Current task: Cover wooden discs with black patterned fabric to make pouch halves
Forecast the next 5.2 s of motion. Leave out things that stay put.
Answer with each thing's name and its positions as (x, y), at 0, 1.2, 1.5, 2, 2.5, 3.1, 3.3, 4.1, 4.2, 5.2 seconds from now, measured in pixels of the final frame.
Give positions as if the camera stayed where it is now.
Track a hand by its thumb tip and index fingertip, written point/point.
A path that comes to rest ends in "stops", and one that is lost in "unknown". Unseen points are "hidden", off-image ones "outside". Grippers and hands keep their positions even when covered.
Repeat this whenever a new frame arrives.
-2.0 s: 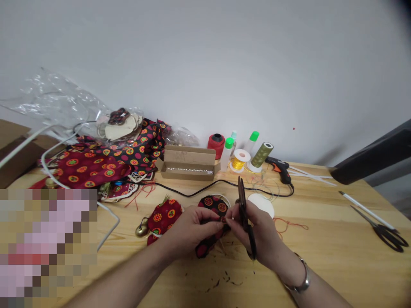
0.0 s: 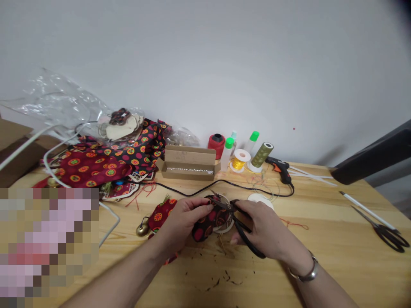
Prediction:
large black scissors: (236, 217) (238, 220) (239, 222) (240, 221) (240, 220) (251, 206) (250, 204) (241, 214) (241, 214) (252, 205)
black patterned fabric circle: (204, 224) (204, 223) (203, 223) (203, 221) (202, 220) (207, 227) (211, 231) (214, 235) stops
left hand: (217, 206)/(220, 203) (217, 212)/(222, 212) (217, 210)/(221, 207) (217, 210)/(219, 207) (216, 208)/(218, 205) (218, 208)/(216, 210) (221, 212)/(221, 213) (222, 223)/(227, 229) (222, 223)/(227, 229) (224, 225)/(226, 225)
right hand: (227, 236)/(235, 221) (231, 236)/(240, 229) (233, 241)/(242, 232) (235, 235)/(242, 231) (238, 232)/(244, 230) (234, 212)/(247, 214) (231, 216)/(236, 214) (227, 221)/(228, 218) (227, 220)/(228, 219) (234, 212)/(238, 212)

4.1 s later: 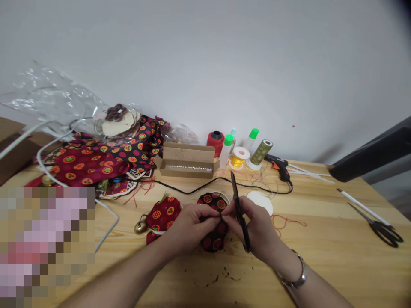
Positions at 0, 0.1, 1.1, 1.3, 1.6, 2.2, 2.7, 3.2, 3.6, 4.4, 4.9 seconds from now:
large black scissors: (240, 211) (240, 211) (251, 203) (259, 195) (248, 208) (247, 206) (263, 191) (255, 195) (249, 199) (253, 196) (246, 211)
black patterned fabric circle: (213, 233) (213, 233) (213, 235) (213, 229) (215, 220) (220, 224) (198, 244) stops
black patterned fabric circle: (213, 201) (213, 201) (213, 201) (213, 201) (213, 201) (213, 201) (213, 201) (210, 211) (219, 219) (222, 220) (223, 235)
left hand: (221, 220)/(226, 226) (221, 221)/(226, 226) (223, 222)/(225, 222) (220, 212)/(220, 211) (218, 204)/(218, 206) (224, 215)/(224, 210) (194, 193)/(187, 205) (199, 199)/(199, 201) (219, 204)/(215, 206) (222, 213)/(229, 212) (226, 222)/(235, 224)
right hand: (226, 219)/(227, 216) (226, 217)/(227, 216) (233, 210)/(237, 210) (238, 204)/(243, 205) (228, 217)/(232, 215) (232, 212)/(235, 212) (243, 195)/(249, 199) (238, 200)/(243, 204) (230, 210)/(236, 206) (234, 205)/(239, 204) (228, 216)/(231, 212)

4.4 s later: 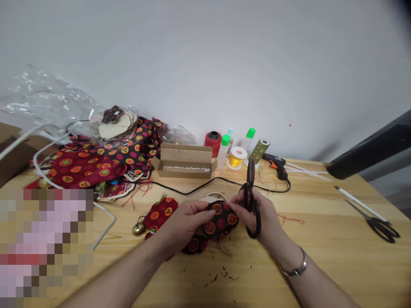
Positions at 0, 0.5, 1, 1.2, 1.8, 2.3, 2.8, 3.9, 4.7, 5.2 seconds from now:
large black scissors: (250, 196) (243, 210) (269, 189) (253, 200) (284, 188) (293, 190) (232, 222) (246, 208) (270, 191) (259, 198)
black patterned fabric circle: (218, 220) (219, 235) (222, 231) (222, 227) (221, 216) (215, 212) (216, 221) (220, 222) (219, 221) (215, 210)
left hand: (220, 213)/(226, 212) (224, 222)/(232, 223) (222, 222)/(232, 221) (221, 218)/(228, 223) (216, 206)/(225, 206) (215, 203)/(222, 203) (219, 211)/(231, 214) (218, 222)/(228, 212) (219, 214)/(226, 214) (213, 203)/(220, 198)
right hand: (231, 204)/(236, 204) (225, 216)/(228, 212) (242, 197)/(253, 197) (229, 218)/(236, 210) (251, 193)/(264, 192) (257, 192)/(271, 192) (222, 219)/(224, 221) (224, 213)/(229, 206) (242, 197)/(251, 195) (234, 204)/(240, 203)

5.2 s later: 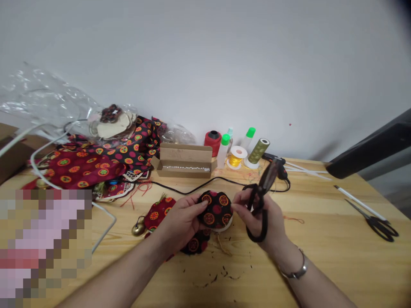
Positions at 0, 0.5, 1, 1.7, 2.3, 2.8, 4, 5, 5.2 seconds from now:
large black scissors: (259, 198) (247, 203) (257, 200) (257, 194) (247, 201) (244, 216) (238, 224) stops
black patterned fabric circle: (215, 210) (215, 213) (210, 208) (216, 226) (213, 234) (207, 221) stops
left hand: (213, 203)/(220, 198) (221, 216)/(224, 207) (215, 205)/(218, 200) (223, 228)/(227, 218) (221, 216)/(225, 216) (213, 204)/(215, 205) (213, 208)/(218, 208) stops
right hand: (234, 204)/(240, 202) (225, 211)/(230, 210) (232, 208)/(239, 208) (234, 203)/(243, 202) (228, 214)/(233, 211) (228, 230)/(235, 217) (230, 246)/(243, 238) (228, 241)/(235, 234) (228, 240)/(241, 235)

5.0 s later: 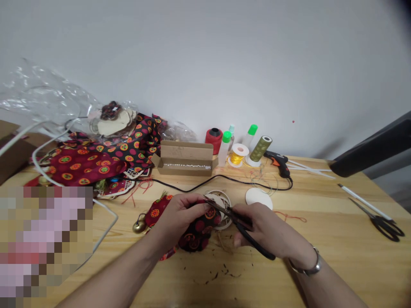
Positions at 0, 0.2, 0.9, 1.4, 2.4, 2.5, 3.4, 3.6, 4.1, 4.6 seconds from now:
large black scissors: (239, 222) (238, 222) (248, 205) (249, 202) (233, 203) (233, 204) (229, 213) (229, 215) (240, 198) (289, 179)
black patterned fabric circle: (205, 219) (205, 219) (206, 217) (210, 213) (209, 210) stops
left hand: (214, 206)/(218, 207) (213, 206)/(218, 205) (210, 200)/(208, 199) (212, 206)/(216, 191) (205, 203)/(212, 209) (200, 198)/(208, 198) (208, 201)/(213, 201) (209, 200)/(209, 207) (195, 186)/(192, 206) (226, 256)/(220, 268)
right hand: (228, 239)/(236, 232) (229, 238)/(242, 233) (235, 208)/(245, 215) (236, 206)/(246, 211) (232, 207)/(238, 203) (231, 209)/(238, 201) (230, 212)/(236, 208) (229, 213)/(234, 209) (237, 201)/(245, 192) (283, 187)/(291, 187)

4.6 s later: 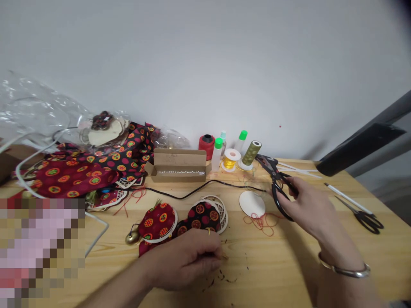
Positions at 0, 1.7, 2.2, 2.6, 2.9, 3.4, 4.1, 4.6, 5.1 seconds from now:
large black scissors: (277, 182) (317, 211) stops
black patterned fabric circle: (184, 228) (184, 228) (184, 228) (184, 228) (184, 228) (184, 228) (190, 245) (194, 240) (200, 237)
loose green thread: (256, 181) (307, 163) (324, 189) (317, 205) stops
left hand: (220, 261)/(215, 274) (208, 285)/(211, 298) (213, 279)/(225, 296) (224, 290)/(224, 299) (220, 272)/(226, 276) (217, 264)/(223, 274) (196, 209)/(200, 207) (191, 203)/(192, 201) (194, 205)/(197, 204)
right hand: (273, 189)/(281, 189) (327, 149)/(322, 156) (327, 179)/(322, 179) (266, 194)/(263, 200) (235, 187)/(235, 190) (231, 179)/(230, 181) (219, 207)/(215, 193) (208, 243)/(204, 198) (215, 241)/(210, 195)

